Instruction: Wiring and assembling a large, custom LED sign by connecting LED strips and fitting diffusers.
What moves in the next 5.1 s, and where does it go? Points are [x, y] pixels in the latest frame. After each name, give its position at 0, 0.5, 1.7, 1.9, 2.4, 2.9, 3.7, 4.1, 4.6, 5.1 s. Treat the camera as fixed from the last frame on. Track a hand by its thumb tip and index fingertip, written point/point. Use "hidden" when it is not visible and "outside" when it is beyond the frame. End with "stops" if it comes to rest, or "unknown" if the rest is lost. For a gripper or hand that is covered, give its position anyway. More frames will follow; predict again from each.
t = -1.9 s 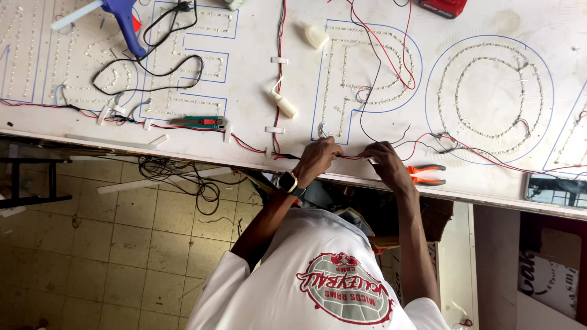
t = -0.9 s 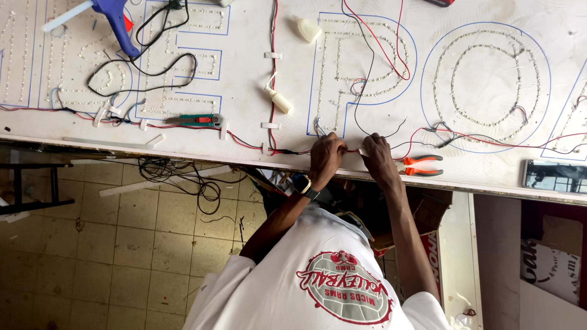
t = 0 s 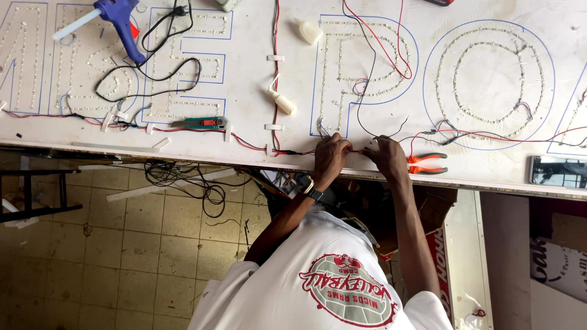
wide translucent glue bottle: [309, 32] [309, 32] [309, 32] [309, 32] [309, 32] [309, 32] [313, 48] [380, 130] [376, 143] [376, 143]
bunch of small white strips: [373, 143] hidden [390, 120] [370, 124] [362, 125] [372, 122] stops
left hand: [347, 150]/[349, 151] [347, 149]/[350, 151] [348, 151]/[347, 149] [347, 150]/[347, 144] [345, 153]/[339, 109] [345, 151]/[328, 108] [345, 148]/[349, 129] [349, 155]/[349, 148] stops
right hand: [361, 151]/[372, 146] [366, 151]/[375, 146] [376, 113]/[386, 108] [359, 125]/[367, 117] [348, 120]/[351, 114] [317, 79]/[317, 72] [318, 39]/[312, 39] [378, 121]/[380, 127] [363, 137]/[377, 145] [365, 138]/[378, 144]

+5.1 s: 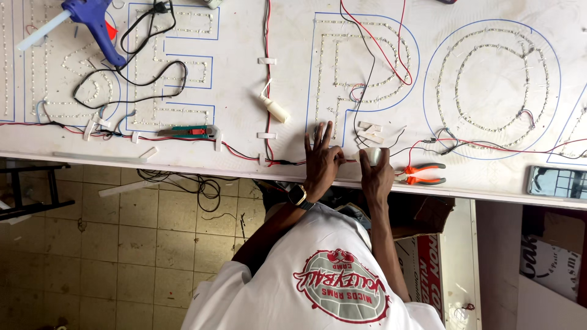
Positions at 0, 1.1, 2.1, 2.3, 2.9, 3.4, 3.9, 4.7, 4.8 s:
wide translucent glue bottle: [372, 156] [366, 158] [368, 163] [368, 162] [371, 155] [387, 152] [391, 124] [387, 122] [387, 122]
right hand: [362, 151]/[375, 157] [356, 154]/[370, 158] [359, 161]/[370, 165] [358, 161]/[371, 164] [360, 151]/[371, 157] [390, 144]/[389, 148] [387, 124]/[401, 112] [372, 142]/[380, 137] [374, 140]/[381, 137]

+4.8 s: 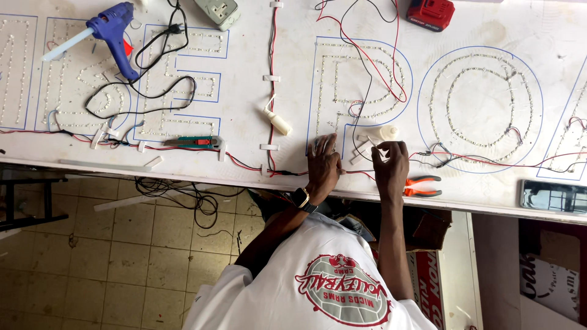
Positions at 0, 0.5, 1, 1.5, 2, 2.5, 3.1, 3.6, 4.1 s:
small white plastic strip: [383, 155] [353, 167] [349, 169] [347, 169] [347, 171] hidden hidden [356, 173] [352, 173]
left hand: [345, 171]/[338, 168] [345, 171]/[339, 166] [346, 171]/[348, 165] stops
right hand: [373, 151]/[379, 148] [354, 175]/[354, 172] [353, 176]/[351, 172] [352, 180]/[351, 175] [352, 177]/[350, 173] [352, 177]/[349, 168] [350, 176]/[347, 167] [353, 177]/[361, 177] [355, 184]/[362, 183]

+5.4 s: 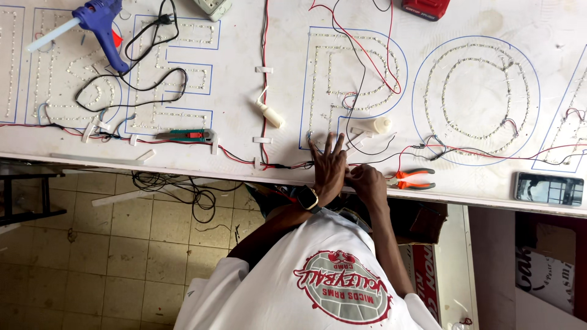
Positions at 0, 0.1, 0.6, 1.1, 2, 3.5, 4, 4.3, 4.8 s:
wide translucent glue bottle: [378, 126] [378, 126] [378, 126] [378, 126] [378, 126] [361, 138] stops
right hand: [344, 177]/[353, 175] [344, 177]/[352, 174] [352, 166]/[355, 169] [356, 166]/[356, 164] [378, 151]/[377, 145] [350, 142]/[359, 144] stops

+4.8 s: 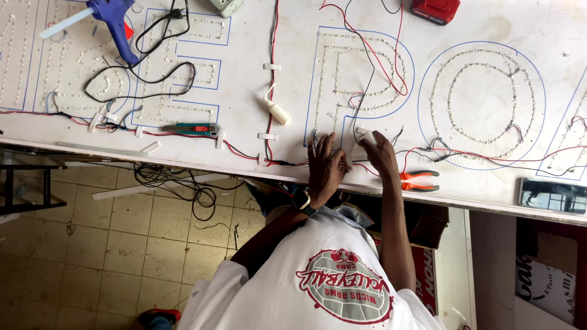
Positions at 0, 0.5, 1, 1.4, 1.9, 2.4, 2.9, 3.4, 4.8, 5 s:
wide translucent glue bottle: [367, 138] [375, 140] [380, 143] [379, 142] [395, 131] [396, 128] [389, 127] stops
right hand: [355, 142]/[363, 145] [369, 137]/[371, 142] [379, 136]/[379, 141] [381, 136]/[379, 140] [390, 129]/[398, 126] [391, 127]/[411, 125] [416, 140]/[426, 130] [368, 160]/[368, 157] [392, 162]/[388, 158] [390, 161]/[389, 159]

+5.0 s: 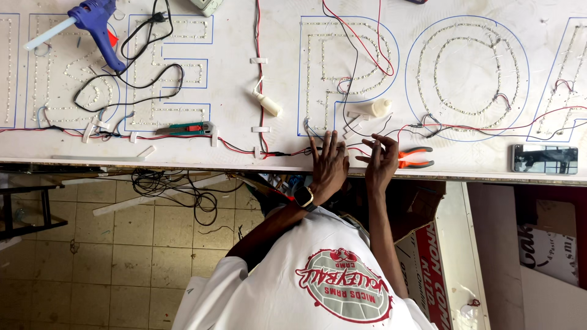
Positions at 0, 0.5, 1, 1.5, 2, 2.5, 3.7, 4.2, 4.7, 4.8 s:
red and black wire: [354, 148] [354, 147] [342, 150] [342, 150] [342, 150] [342, 150] [398, 139] [404, 142] stops
left hand: [349, 157]/[343, 144] [349, 157]/[343, 146] [375, 164]/[369, 136] [369, 157]/[371, 149] [384, 159]/[389, 151] [392, 157]/[392, 154] [393, 159]/[404, 141] [397, 151]/[407, 140] [396, 151]/[409, 145] [391, 153]/[411, 140]
right hand: [380, 141]/[379, 139] [386, 143]/[381, 141] [394, 145]/[389, 139] [405, 147]/[380, 127] [413, 154]/[410, 147] [388, 156]/[388, 150] [414, 143]/[418, 141] [422, 145]/[428, 149] stops

